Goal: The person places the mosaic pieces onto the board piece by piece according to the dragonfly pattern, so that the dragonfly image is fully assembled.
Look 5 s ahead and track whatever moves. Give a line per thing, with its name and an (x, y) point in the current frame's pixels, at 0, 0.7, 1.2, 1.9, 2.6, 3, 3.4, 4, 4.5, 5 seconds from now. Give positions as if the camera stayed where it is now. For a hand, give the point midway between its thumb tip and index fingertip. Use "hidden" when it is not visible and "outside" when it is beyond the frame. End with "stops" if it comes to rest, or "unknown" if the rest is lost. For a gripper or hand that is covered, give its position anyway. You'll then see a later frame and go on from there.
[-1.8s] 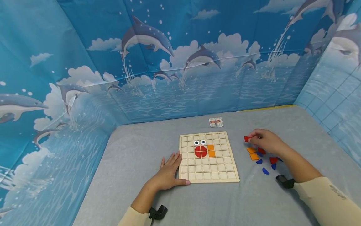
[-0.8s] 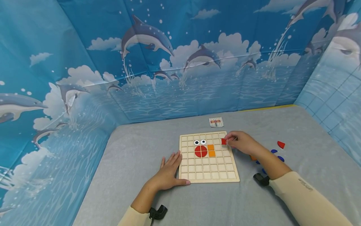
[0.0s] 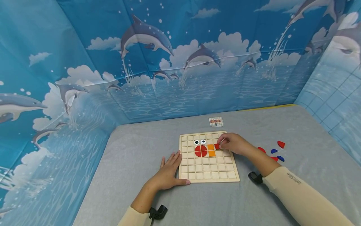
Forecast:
red quarter-circle tile: (262, 149) (262, 149) (262, 149) (262, 149) (262, 149) (262, 149) (262, 150) (261, 149) (258, 142) (247, 138)
right hand: (224, 145) (224, 147) (224, 147) (233, 139) (257, 140) (264, 145) (265, 150) (266, 151) (264, 143) (253, 137)

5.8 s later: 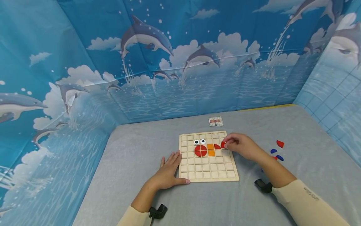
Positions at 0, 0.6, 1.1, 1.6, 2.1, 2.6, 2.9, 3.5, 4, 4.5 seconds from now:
red quarter-circle tile: (223, 144) (218, 151) stops
right hand: (230, 144) (224, 149) (224, 151) (223, 152) (223, 152) (223, 151) (224, 146) (240, 128) (250, 135) (253, 145)

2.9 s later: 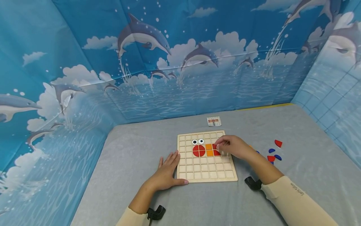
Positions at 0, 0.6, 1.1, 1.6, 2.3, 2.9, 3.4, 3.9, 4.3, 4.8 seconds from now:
orange square tile: (249, 148) (249, 148) (249, 148) (249, 148) (249, 150) (250, 149) (240, 146) (222, 145) (208, 145) (193, 146)
right hand: (222, 146) (238, 127) (248, 135) (252, 144) (254, 150) (255, 150) (246, 144) (228, 143) (213, 144) (200, 144)

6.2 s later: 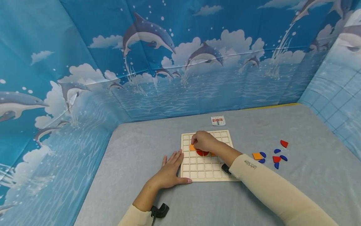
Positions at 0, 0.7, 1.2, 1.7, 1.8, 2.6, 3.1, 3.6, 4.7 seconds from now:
orange square tile: (257, 156) (257, 156) (257, 156) (257, 156) (257, 156) (257, 156) (257, 156) (258, 156) (231, 150)
right hand: (199, 146) (199, 146) (204, 141) (222, 137) (228, 138) (255, 151) (261, 158) (262, 158) (237, 149)

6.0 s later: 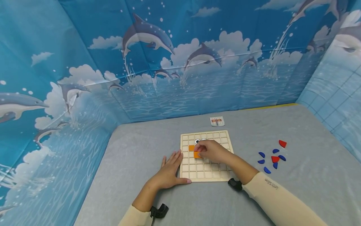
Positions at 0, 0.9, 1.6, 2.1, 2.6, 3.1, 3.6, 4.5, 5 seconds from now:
right hand: (202, 153) (198, 150) (198, 153) (198, 154) (198, 153) (202, 144) (220, 138) (266, 133) (282, 138)

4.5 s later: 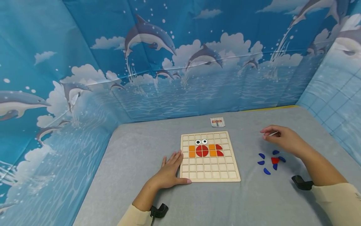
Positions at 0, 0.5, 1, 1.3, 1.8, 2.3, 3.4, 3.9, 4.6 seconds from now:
red quarter-circle tile: (283, 145) (283, 145) (282, 144) (282, 144) (282, 143) (272, 140) (226, 144) (208, 147) (189, 147)
right hand: (266, 134) (282, 139) (287, 146) (288, 146) (287, 145) (274, 141) (232, 144) (214, 146) (195, 146)

